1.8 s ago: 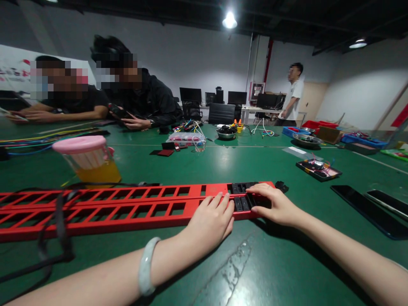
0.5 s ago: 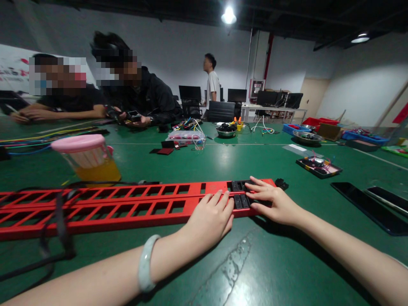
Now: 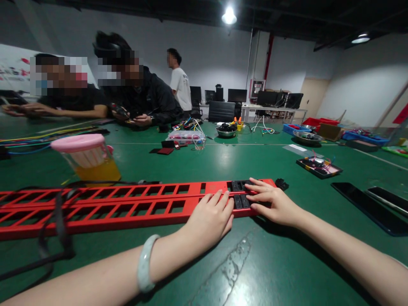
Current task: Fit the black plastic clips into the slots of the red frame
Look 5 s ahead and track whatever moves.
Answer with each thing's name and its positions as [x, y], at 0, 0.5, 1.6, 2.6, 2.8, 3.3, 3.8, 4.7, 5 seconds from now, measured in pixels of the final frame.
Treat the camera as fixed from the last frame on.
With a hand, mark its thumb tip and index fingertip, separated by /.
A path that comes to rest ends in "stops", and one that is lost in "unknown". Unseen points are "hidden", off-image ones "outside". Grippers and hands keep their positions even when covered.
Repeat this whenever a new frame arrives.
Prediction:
black plastic clip: [279, 183] [279, 183] [280, 175] [260, 195] [255, 199] stops
left hand: [232, 216]/[234, 202] [232, 216]/[233, 203] [232, 216]/[233, 203] [231, 217]/[234, 205] [231, 217]/[234, 207] [232, 217]/[232, 213] [233, 222]/[233, 209] [231, 229]/[239, 212] [226, 231]/[235, 215]
right hand: [254, 210]/[245, 201] [281, 182]/[274, 169] [278, 178]/[277, 170] [260, 207]/[252, 188] [260, 208]/[251, 192] [259, 209]/[250, 194] stops

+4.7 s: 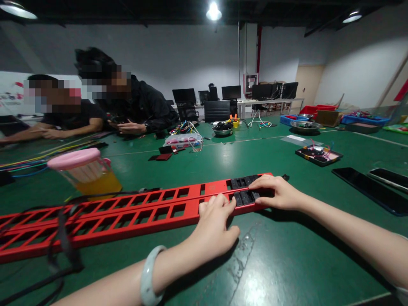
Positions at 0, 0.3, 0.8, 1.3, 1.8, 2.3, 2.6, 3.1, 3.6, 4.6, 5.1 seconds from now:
black plastic clip: [252, 196] [251, 196] [253, 194] [265, 174] [269, 169] [267, 172] [267, 172] [259, 181] [255, 191] [252, 194] [252, 197]
left hand: [232, 226]/[239, 208] [228, 229]/[236, 211] [227, 187]/[246, 189] [250, 198]/[256, 202] [246, 199]/[251, 205] [247, 198]/[259, 195] [240, 184]/[249, 182] [247, 231]/[253, 199] [246, 231]/[253, 201] [241, 226]/[250, 203] [239, 223]/[250, 204]
right hand: [258, 204]/[248, 191] [257, 204]/[248, 192] [258, 204]/[249, 191] [268, 179]/[259, 166] [275, 166]/[265, 159] [273, 170]/[264, 163] [271, 171]/[263, 164] [263, 185]/[255, 173] [260, 195]/[252, 180] [257, 203]/[247, 189] [258, 207]/[249, 196]

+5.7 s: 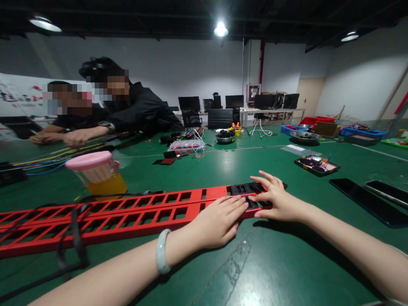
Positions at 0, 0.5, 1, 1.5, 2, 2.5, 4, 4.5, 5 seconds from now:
black plastic clip: [285, 186] [282, 186] [281, 186] [275, 179] [265, 182] [266, 185] [258, 189] [257, 195] [261, 196]
right hand: [257, 219]/[251, 203] [275, 184]/[272, 178] [279, 187]/[276, 186] [273, 182]/[270, 177] [269, 186]/[259, 177] [269, 190]/[263, 186] [266, 207]/[256, 199] [264, 210]/[262, 201] [262, 204]/[261, 198]

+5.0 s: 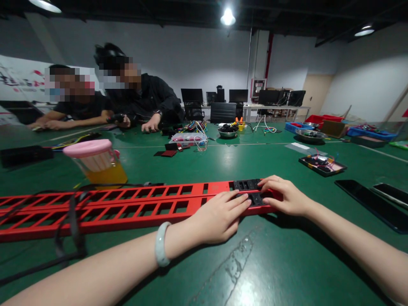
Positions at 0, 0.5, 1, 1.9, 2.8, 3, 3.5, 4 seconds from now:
black plastic clip: [254, 184] [252, 186] [246, 184] [249, 180] [249, 178] [250, 180] [252, 181] [293, 177]
left hand: [240, 222]/[253, 206] [238, 215]/[247, 196] [230, 194]/[227, 175] [231, 195]/[228, 177] [253, 190]/[252, 178] [254, 190]/[252, 180] [248, 187]/[250, 179] [271, 184]/[270, 175]
right hand: [265, 201]/[264, 196] [252, 182]/[257, 178] [243, 185]/[251, 180] [248, 179]/[248, 180] [250, 178]/[249, 178] [255, 180]/[249, 181] [253, 182]/[252, 180] [291, 176]/[291, 173]

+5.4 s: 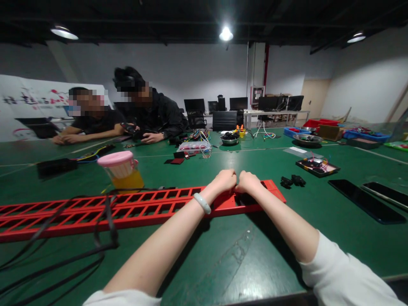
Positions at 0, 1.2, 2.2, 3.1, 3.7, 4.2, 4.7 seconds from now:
black plastic clip: [243, 199] [243, 199] [243, 199] [242, 192] [242, 188] [295, 182] hidden
left hand: [240, 176]/[237, 177] [238, 178]/[234, 179] [240, 179]/[237, 184] stops
right hand: [236, 189]/[241, 179] [257, 194]/[261, 190] [276, 181]/[275, 179] [238, 201]/[241, 194] [240, 195]/[244, 199] [292, 178]/[294, 177] [310, 191]/[311, 184]

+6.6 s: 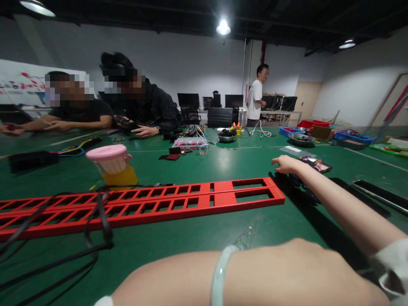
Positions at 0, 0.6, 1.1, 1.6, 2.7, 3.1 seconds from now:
black plastic clip: [279, 173] [253, 168] [251, 170] [242, 174] [240, 179] [240, 181]
left hand: outside [228, 179]/[226, 180] [227, 181]/[226, 180] [226, 183]/[225, 185] stops
right hand: [277, 169]/[271, 165] [248, 166]/[246, 165] [243, 174]/[241, 167] [238, 182]/[237, 173] [237, 188]/[234, 177] [237, 188]/[233, 178]

